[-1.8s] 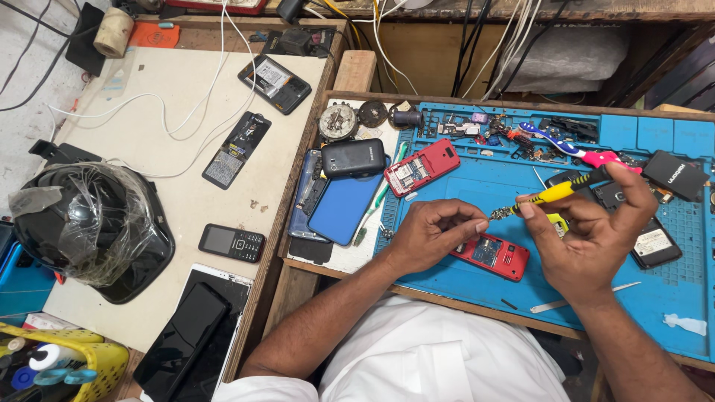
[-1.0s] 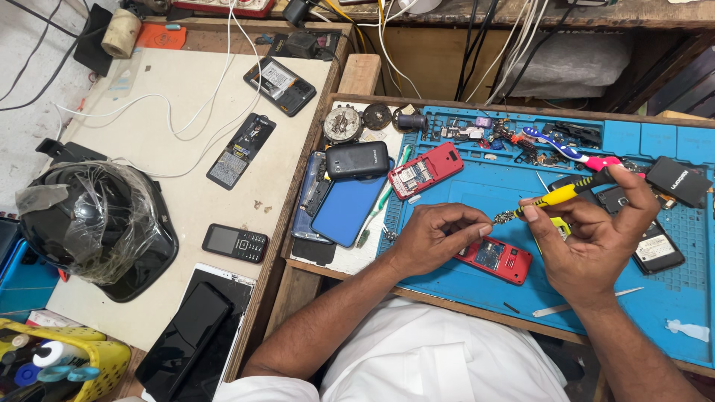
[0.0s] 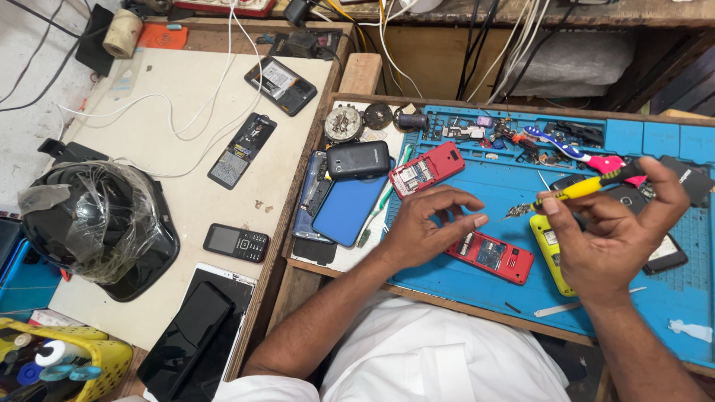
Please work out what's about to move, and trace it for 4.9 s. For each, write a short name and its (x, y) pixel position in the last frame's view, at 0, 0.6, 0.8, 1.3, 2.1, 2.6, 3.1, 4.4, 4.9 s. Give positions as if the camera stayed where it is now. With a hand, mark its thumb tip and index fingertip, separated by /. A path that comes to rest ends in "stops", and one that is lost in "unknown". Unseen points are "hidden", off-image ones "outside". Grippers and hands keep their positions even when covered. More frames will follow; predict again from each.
yellow and black screwdriver: (579, 190) (574, 193) (579, 196) (581, 194) (528, 215) (521, 217) (502, 222) (493, 223) (493, 224)
red phone with open back: (492, 256) (489, 261) (482, 265) (494, 261) (491, 259) (489, 257) (486, 258) (480, 264) (478, 262)
left hand: (482, 225)/(480, 209) (451, 259)/(474, 226) (449, 256)/(471, 232) (457, 267)/(475, 225) (454, 264)/(470, 227) (453, 264)/(470, 226) (453, 264)/(468, 226) (445, 270)/(457, 232) (444, 268)/(454, 229)
right hand: (554, 199)/(633, 167) (552, 208)/(629, 177) (555, 210)/(637, 177) (558, 210)/(637, 181) (514, 224)/(560, 200) (506, 230)/(544, 203) (486, 235)/(516, 208) (481, 238)/(507, 210) (477, 236)/(504, 212)

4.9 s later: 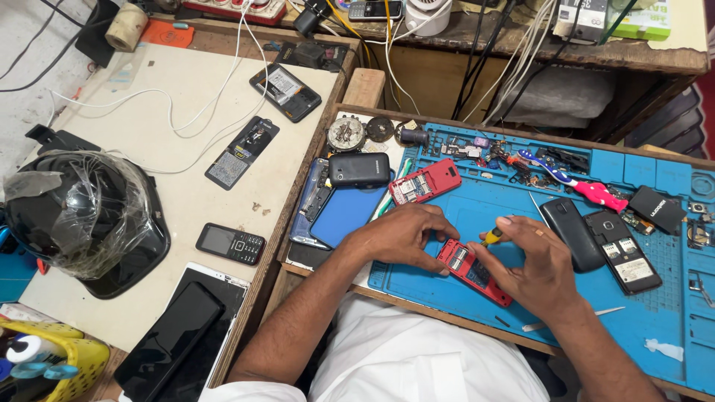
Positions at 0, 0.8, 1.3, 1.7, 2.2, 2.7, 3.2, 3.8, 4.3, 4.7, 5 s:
right hand: (476, 247)/(504, 223) (485, 248)/(504, 212) (484, 250)/(504, 214) (480, 252)/(497, 222) (478, 247)/(500, 220) (479, 250)/(498, 216) (480, 254)/(504, 213) (481, 259)/(503, 213) (474, 258)/(495, 217) (472, 253)/(487, 225) (472, 245)/(500, 216)

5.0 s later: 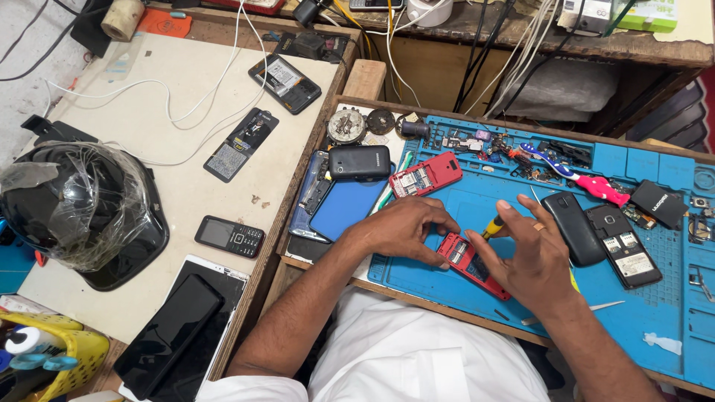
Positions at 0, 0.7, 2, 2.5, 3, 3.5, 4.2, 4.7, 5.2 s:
yellow and black screwdriver: (493, 227) (502, 224) (541, 217) (534, 212) (520, 212) (516, 213) (494, 221) stops
red phone with open back: (475, 266) (479, 262) (490, 258) (490, 257) (490, 252) stops
left hand: (442, 271)/(455, 235) (448, 266)/(459, 231) (457, 277)/(454, 236) stops
right hand: (474, 238)/(502, 208) (484, 236)/(514, 202) (514, 230)/(570, 187) (512, 227)/(559, 189) (500, 225)/(541, 186) (497, 225)/(536, 188) (481, 232)/(505, 207) (481, 234)/(505, 202) (475, 225)/(504, 198)

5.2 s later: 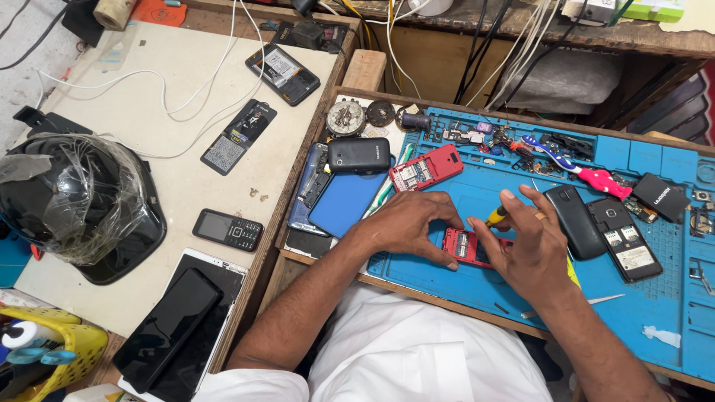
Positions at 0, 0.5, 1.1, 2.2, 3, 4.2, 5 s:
yellow and black screwdriver: (496, 217) (537, 206) (553, 196) (553, 201) (539, 198) stops
red phone with open back: (485, 250) (483, 237) (486, 227) stops
left hand: (452, 273)/(455, 231) (457, 261)/(450, 221) (466, 262)/(463, 213) (483, 241)/(481, 223) (476, 228)/(473, 220) stops
right hand: (475, 222)/(506, 196) (508, 219)/(567, 188) (538, 209)/(601, 168) (536, 208)/(593, 177) (535, 210)/(580, 179) (539, 212)/(577, 180) (541, 208)/(577, 174)

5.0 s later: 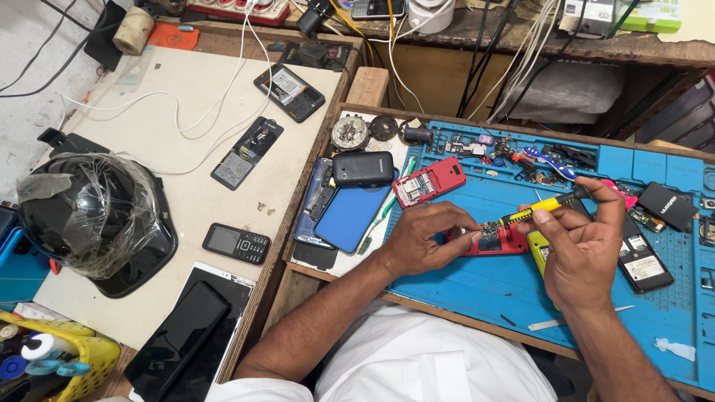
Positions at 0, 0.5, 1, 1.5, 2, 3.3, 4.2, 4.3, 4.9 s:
yellow and black screwdriver: (540, 208) (540, 207) (540, 205) (551, 203) (555, 202) (556, 203) (564, 204) stops
left hand: (476, 238)/(475, 230) (474, 237)/(475, 229) (468, 232)/(469, 225) (462, 224)/(459, 219) (466, 224)/(469, 215) (467, 226)/(471, 218) (469, 227)/(471, 219) stops
right hand: (543, 216)/(577, 182) (542, 216)/(577, 182) (542, 213)/(576, 179) (553, 210)/(588, 178) (558, 210)/(595, 178) (549, 213)/(597, 178) (546, 215)/(612, 188) stops

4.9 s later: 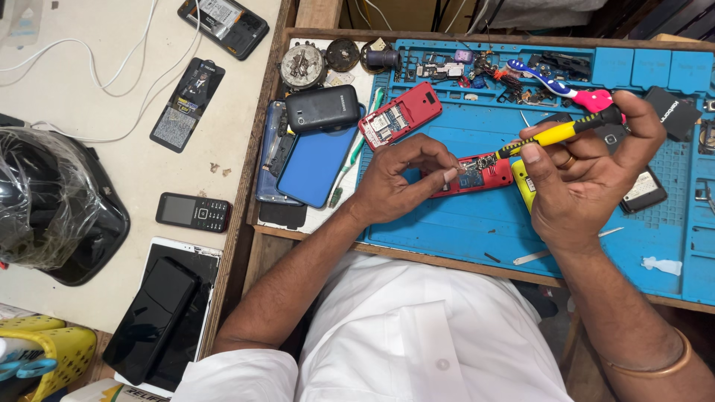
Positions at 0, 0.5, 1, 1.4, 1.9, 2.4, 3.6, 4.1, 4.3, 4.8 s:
yellow and black screwdriver: (553, 135) (539, 146) (536, 151) (540, 146) (545, 143) (543, 143) (546, 140) (549, 140) (554, 136) (549, 142)
left hand: (448, 175)/(450, 168) (447, 179)/(450, 172) (446, 185)/(457, 176) (444, 174)/(455, 162) (439, 167)/(448, 158) (437, 167)/(433, 161) (438, 168)/(443, 156) (425, 147)/(437, 133) (431, 154)/(439, 141) (442, 163)/(444, 156)
right hand: (533, 149)/(610, 111) (521, 155)/(595, 119) (519, 161)/(586, 127) (523, 157)/(593, 124) (529, 152)/(597, 119) (527, 153)/(595, 119) (530, 150)/(599, 115) (533, 149)/(606, 112) (536, 149)/(612, 111) (524, 150)/(601, 118)

